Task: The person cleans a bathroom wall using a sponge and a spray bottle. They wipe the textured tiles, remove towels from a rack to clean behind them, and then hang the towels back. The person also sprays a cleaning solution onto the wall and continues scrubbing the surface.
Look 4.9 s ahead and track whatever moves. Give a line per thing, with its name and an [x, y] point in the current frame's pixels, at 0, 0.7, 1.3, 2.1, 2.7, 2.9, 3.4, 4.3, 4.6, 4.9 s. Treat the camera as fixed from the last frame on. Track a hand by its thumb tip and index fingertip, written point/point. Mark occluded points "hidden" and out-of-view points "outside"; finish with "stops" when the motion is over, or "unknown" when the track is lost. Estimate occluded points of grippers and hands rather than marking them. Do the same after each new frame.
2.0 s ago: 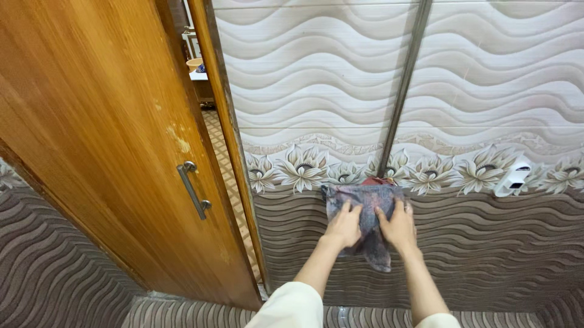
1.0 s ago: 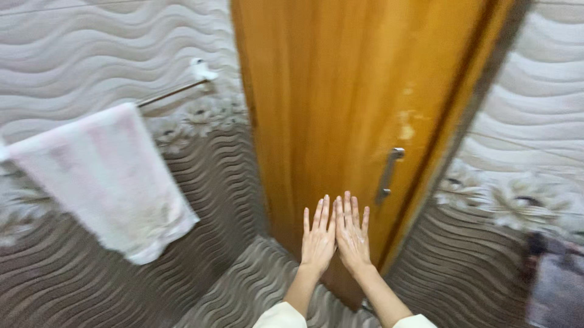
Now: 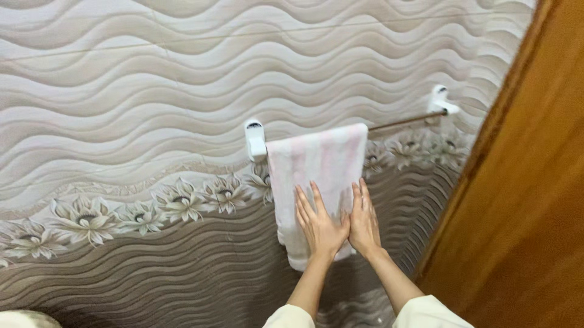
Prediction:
pink and white striped towel: [318, 187] [301, 193] [319, 200] outside outside outside outside outside outside outside
left hand: [345, 212]/[308, 182] [281, 169]/[257, 173] [329, 214]/[318, 213] outside outside outside outside outside outside outside
right hand: [347, 214]/[357, 183] [320, 159]/[336, 158] [335, 208]/[350, 209] outside unknown

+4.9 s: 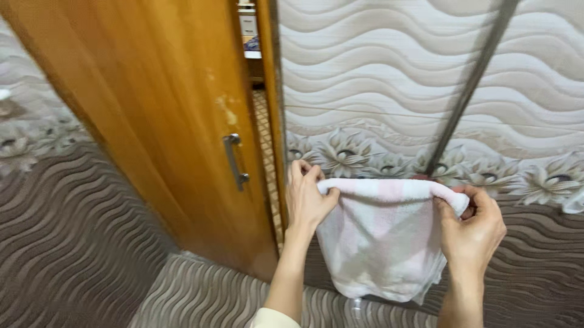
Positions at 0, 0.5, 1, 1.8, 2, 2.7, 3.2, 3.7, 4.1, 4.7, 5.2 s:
pink and white striped towel: [383, 237] [341, 262] [130, 292] outside outside hidden hidden hidden hidden hidden hidden
left hand: [334, 189]/[322, 177] [314, 265]/[346, 255] [136, 238]/[131, 241] outside unknown
right hand: [440, 200]/[457, 196] [381, 193]/[391, 186] [161, 244]/[164, 226] outside outside unknown

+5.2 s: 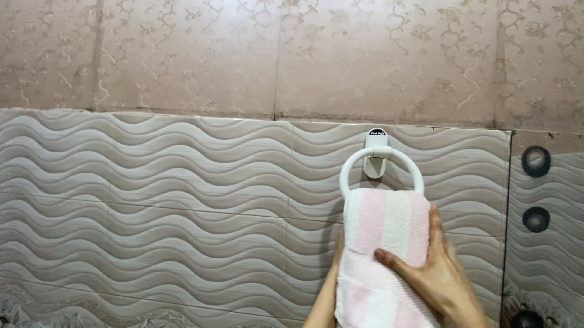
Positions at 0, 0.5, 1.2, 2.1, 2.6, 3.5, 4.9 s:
pink and white striped towel: [385, 255] [383, 268] [424, 284] [346, 265] hidden hidden hidden
left hand: [377, 236]/[370, 223] [350, 255]/[351, 256] [438, 326]/[439, 283] outside outside outside unknown
right hand: [378, 252]/[437, 205] [379, 243]/[402, 211] outside/[458, 296] outside outside outside unknown

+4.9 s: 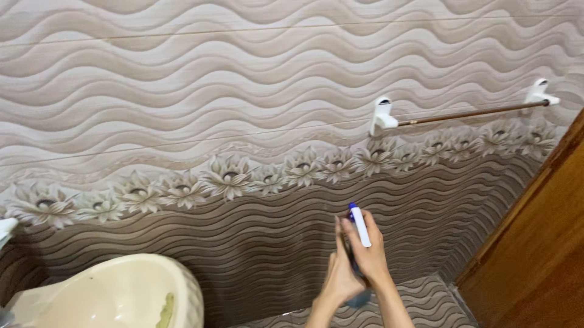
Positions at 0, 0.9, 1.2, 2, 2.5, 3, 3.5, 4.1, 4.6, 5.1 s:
blue spray bottle with white trigger head: [359, 260] [425, 271] [437, 269] [507, 240] [536, 234] [486, 237] [450, 245] [447, 240] [449, 233] [449, 229]
left hand: [374, 271]/[334, 218] [438, 282]/[401, 227] [439, 284]/[401, 231] [431, 261]/[386, 228] [398, 212]/[397, 219] [386, 211]/[392, 220] [399, 208]/[404, 215] [395, 207]/[403, 214] [391, 209]/[396, 214] [386, 208]/[386, 214]
right hand: [346, 222]/[351, 216] [411, 223]/[416, 231] [407, 228]/[417, 235] [406, 222]/[408, 223] [402, 232]/[402, 222] [393, 230]/[395, 223] [391, 230]/[396, 225] [393, 219]/[397, 225] [395, 223]/[399, 220] [392, 228]/[394, 212]

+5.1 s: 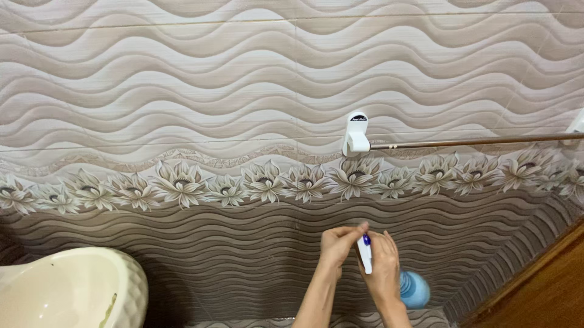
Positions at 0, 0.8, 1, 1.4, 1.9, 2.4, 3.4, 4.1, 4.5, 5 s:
blue spray bottle with white trigger head: [394, 273] [375, 275] [374, 273] [373, 285] [425, 262] [429, 246] [428, 259] [423, 261] [432, 258] [447, 238]
left hand: [362, 226]/[363, 232] [370, 225]/[368, 230] [373, 224]/[371, 230] [370, 218]/[374, 232] [363, 210]/[377, 216] [450, 263]/[389, 192] [444, 254]/[434, 202] [439, 262]/[432, 212] [452, 228]/[450, 223] [481, 187]/[454, 193]
right hand: [362, 250]/[367, 233] [359, 242]/[365, 234] [361, 241]/[367, 235] [367, 238]/[368, 239] [476, 199]/[459, 205] [417, 192]/[421, 210] [445, 208]/[432, 195] [429, 192]/[446, 212] [439, 189]/[431, 213] [457, 163]/[438, 153]

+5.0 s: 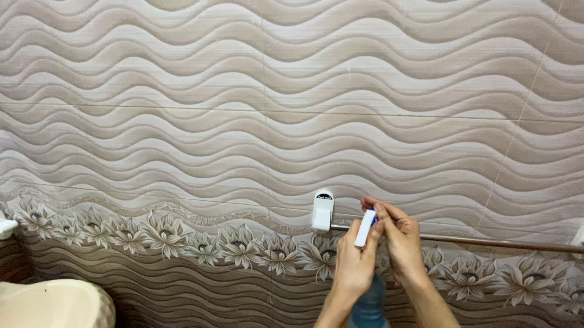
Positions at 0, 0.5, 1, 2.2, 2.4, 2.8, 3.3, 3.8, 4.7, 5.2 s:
blue spray bottle with white trigger head: [369, 278] [374, 258] [355, 237] [407, 253] [410, 253] [412, 254] [422, 258] [426, 268] [446, 276] [468, 287]
left hand: [382, 225]/[372, 233] [396, 205]/[379, 205] [384, 198]/[369, 198] [434, 187]/[425, 195] [434, 183]/[430, 195] [442, 184]/[437, 200] [442, 176]/[439, 188] [439, 190]/[454, 199] [460, 206]/[462, 209] [481, 205]/[482, 216]
right hand: [378, 207]/[367, 199] [388, 202]/[378, 187] [382, 227]/[380, 202] [405, 204]/[415, 196] [410, 208]/[415, 204] [417, 212]/[422, 209] [421, 214]/[432, 201] [414, 220]/[424, 211] [442, 222]/[449, 237] [451, 236]/[471, 229]

